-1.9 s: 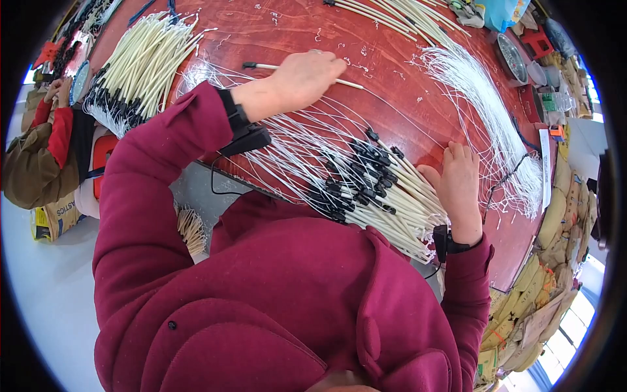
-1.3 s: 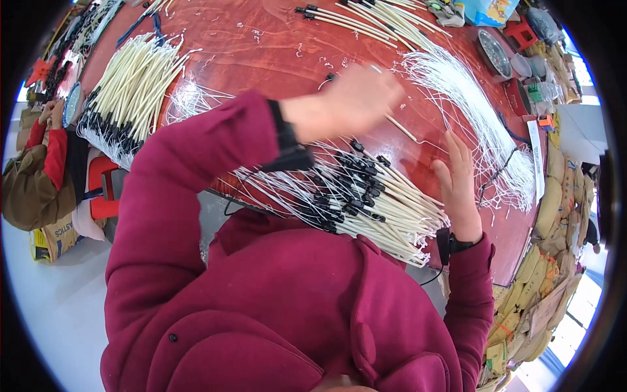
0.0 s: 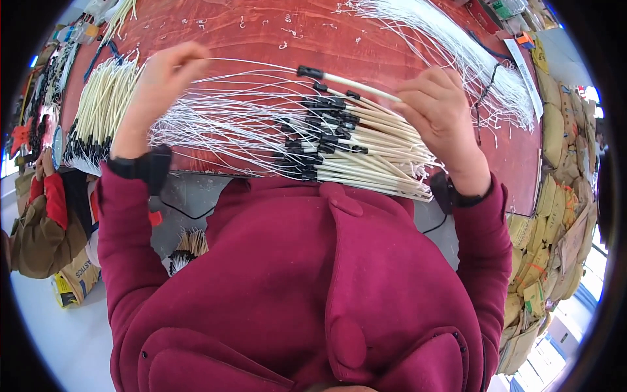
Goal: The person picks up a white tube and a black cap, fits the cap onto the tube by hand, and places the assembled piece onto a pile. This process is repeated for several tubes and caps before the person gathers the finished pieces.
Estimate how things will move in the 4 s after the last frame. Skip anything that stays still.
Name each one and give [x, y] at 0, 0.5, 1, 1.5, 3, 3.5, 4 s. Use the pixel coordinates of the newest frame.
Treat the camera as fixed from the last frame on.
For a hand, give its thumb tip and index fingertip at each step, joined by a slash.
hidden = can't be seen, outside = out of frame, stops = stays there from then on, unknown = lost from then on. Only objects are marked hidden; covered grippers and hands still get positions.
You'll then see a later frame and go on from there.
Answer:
cream tube with black cap: [353, 84] [367, 103] hidden hidden hidden hidden hidden
thin white string: [265, 65] [277, 74] hidden hidden hidden hidden hidden
thin white string: hidden hidden hidden [452, 77] [345, 63] stops
left hand: [204, 61]/[205, 60] [224, 43]/[225, 26] [408, 57]/[409, 50] [422, 42]/[418, 38] [284, 56]/[269, 58] outside outside
right hand: [397, 108]/[400, 101] [409, 152]/[415, 125] [407, 135]/[414, 112] [402, 131]/[408, 109] [403, 116]/[412, 82] stops

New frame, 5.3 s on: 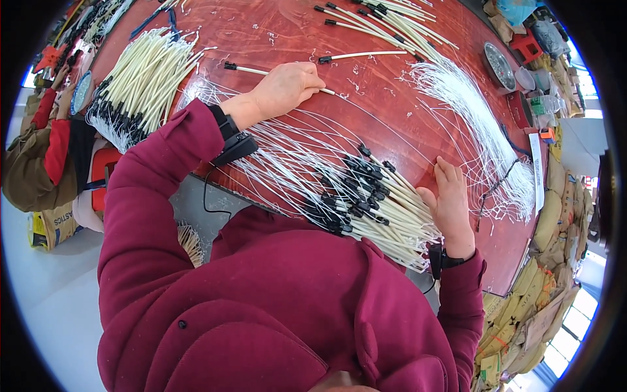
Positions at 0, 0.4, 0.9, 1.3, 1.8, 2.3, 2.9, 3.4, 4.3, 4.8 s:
cream tube with black cap: [281, 76] [293, 84] [374, 120] [371, 124] [403, 191] hidden hidden hidden hidden hidden
thin white string: [390, 126] [391, 126] [423, 151] [371, 124] [296, 122] hidden hidden hidden hidden hidden
thin white string: hidden hidden hidden hidden hidden hidden hidden [468, 153] [407, 132] [394, 128]
left hand: [317, 90]/[321, 84] [325, 96]/[331, 94] [395, 148]/[403, 137] [327, 96]/[324, 87] [156, 61]/[151, 58] [408, 111]/[407, 98] [437, 107]/[435, 103] [441, 118]/[440, 114] [361, 104]/[360, 103] [341, 80]/[337, 73]
right hand: [419, 189]/[438, 165] [418, 190]/[438, 164] [417, 177]/[437, 144] [414, 156]/[414, 146] [443, 224]/[448, 224] [429, 221]/[441, 200] [426, 209]/[436, 193] [423, 211]/[431, 197] [424, 179]/[444, 151] [423, 185]/[444, 156]

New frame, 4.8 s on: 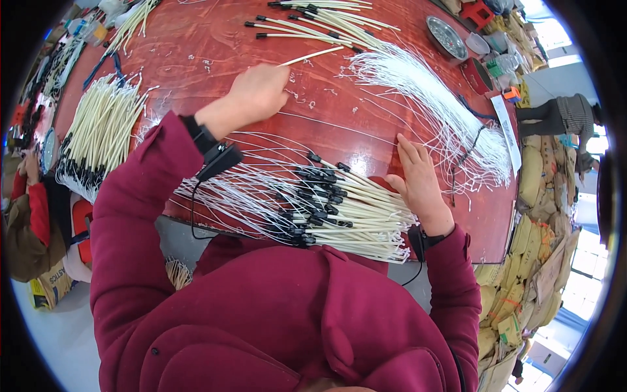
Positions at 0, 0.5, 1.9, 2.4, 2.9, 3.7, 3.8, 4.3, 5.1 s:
cream tube with black cap: [302, 59] [303, 52] [217, 116] [292, 118] [323, 117] [352, 149] [348, 175] hidden hidden
thin white string: [338, 126] [338, 126] [333, 125] [354, 135] [323, 117] [267, 108] [251, 136] hidden hidden
left hand: [281, 91]/[276, 85] [321, 52]/[320, 49] [242, 113]/[244, 109] [313, 128]/[316, 124] [279, 100]/[276, 79] [175, 72]/[172, 68] [126, 91]/[123, 87] [298, 101]/[296, 84] [277, 114]/[278, 109]
right hand: [386, 176]/[402, 142] [386, 176]/[399, 144] [382, 173]/[400, 144] [376, 175]/[390, 141] [378, 159]/[386, 121] [406, 170]/[408, 170] [407, 188]/[409, 189] [391, 221]/[399, 195] [391, 172]/[406, 140]

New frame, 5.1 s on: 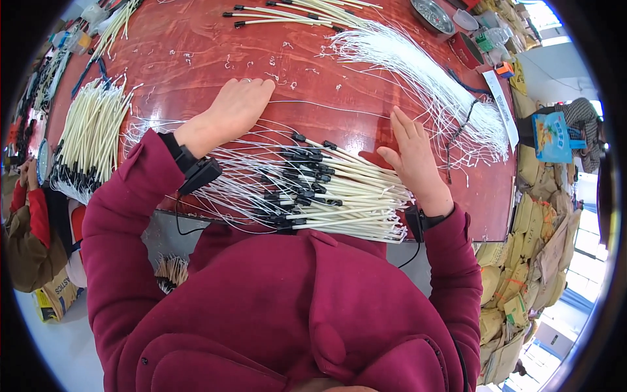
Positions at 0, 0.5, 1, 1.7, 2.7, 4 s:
cream tube with black cap: [284, 21] [284, 21] [284, 23] [189, 113] [236, 96] [318, 121]
thin white string: [330, 107] [317, 110] [317, 110] [316, 106] [326, 108] [317, 116]
left hand: [260, 99]/[260, 94] [254, 85]/[243, 72] [310, 23]/[310, 20] [214, 108]/[214, 105] [262, 99]/[265, 96] [284, 110]/[279, 98]
right hand: [381, 149]/[394, 115] [379, 156]/[390, 120] [378, 158]/[390, 125] [376, 151]/[390, 124] [374, 151]/[385, 121] [356, 144]/[360, 141]

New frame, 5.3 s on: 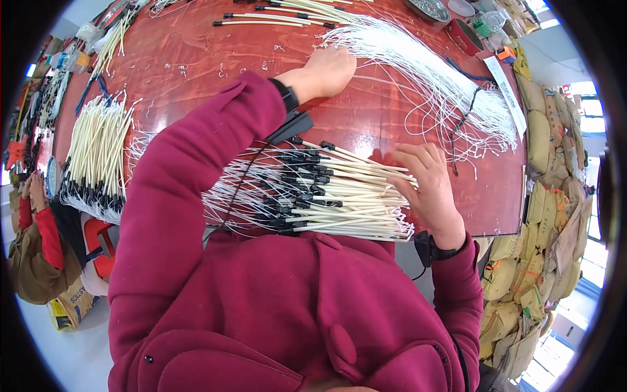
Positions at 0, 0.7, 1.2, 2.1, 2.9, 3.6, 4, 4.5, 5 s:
cream tube with black cap: [260, 23] [260, 23] [262, 22] [186, 125] [211, 113] [298, 96] [309, 116] [351, 174] hidden
thin white string: [387, 83] [320, 108] [311, 109] [311, 109] [315, 106] [297, 97] [253, 107] [222, 146] hidden
left hand: [344, 69]/[342, 64] [255, 112]/[256, 107] [290, 36]/[286, 26] [218, 117]/[217, 114] [244, 109]/[244, 105] [251, 89]/[243, 72] [224, 65]/[217, 65] [97, 131]/[94, 131] [372, 72]/[370, 63]
right hand: [395, 178]/[398, 153] [382, 141]/[389, 100] [383, 151]/[388, 112] [375, 146]/[388, 110] [376, 146]/[386, 110] [360, 124]/[358, 89] [365, 118]/[365, 115] [401, 201]/[402, 191] [393, 175]/[397, 147]

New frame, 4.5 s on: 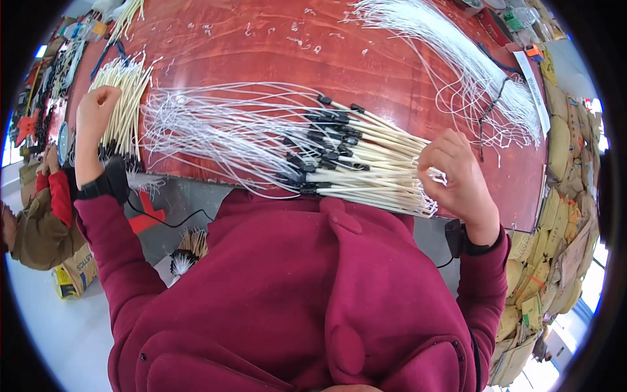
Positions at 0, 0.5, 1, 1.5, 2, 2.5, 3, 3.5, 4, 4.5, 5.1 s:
cream tube with black cap: hidden hidden hidden hidden hidden outside [203, 68] [202, 85] [212, 80] [225, 75] [234, 72]
thin white string: hidden [424, 63] [365, 77] [338, 75] [324, 77] [324, 77] [324, 77] [324, 74] [329, 58] [334, 52] [335, 52]
left hand: [113, 93]/[110, 93] [402, 46]/[399, 37] [302, 62]/[303, 58] [275, 70]/[270, 67] [306, 9]/[299, 2] outside [241, 56]/[239, 53] [239, 77]/[240, 73] [250, 73]/[249, 68] [258, 62]/[261, 54] [259, 60]/[278, 50]
right hand: [425, 175]/[428, 165] [419, 148]/[425, 120] [415, 120]/[422, 88] [400, 131]/[410, 91] [397, 135]/[411, 94] [395, 131]/[411, 96] stops

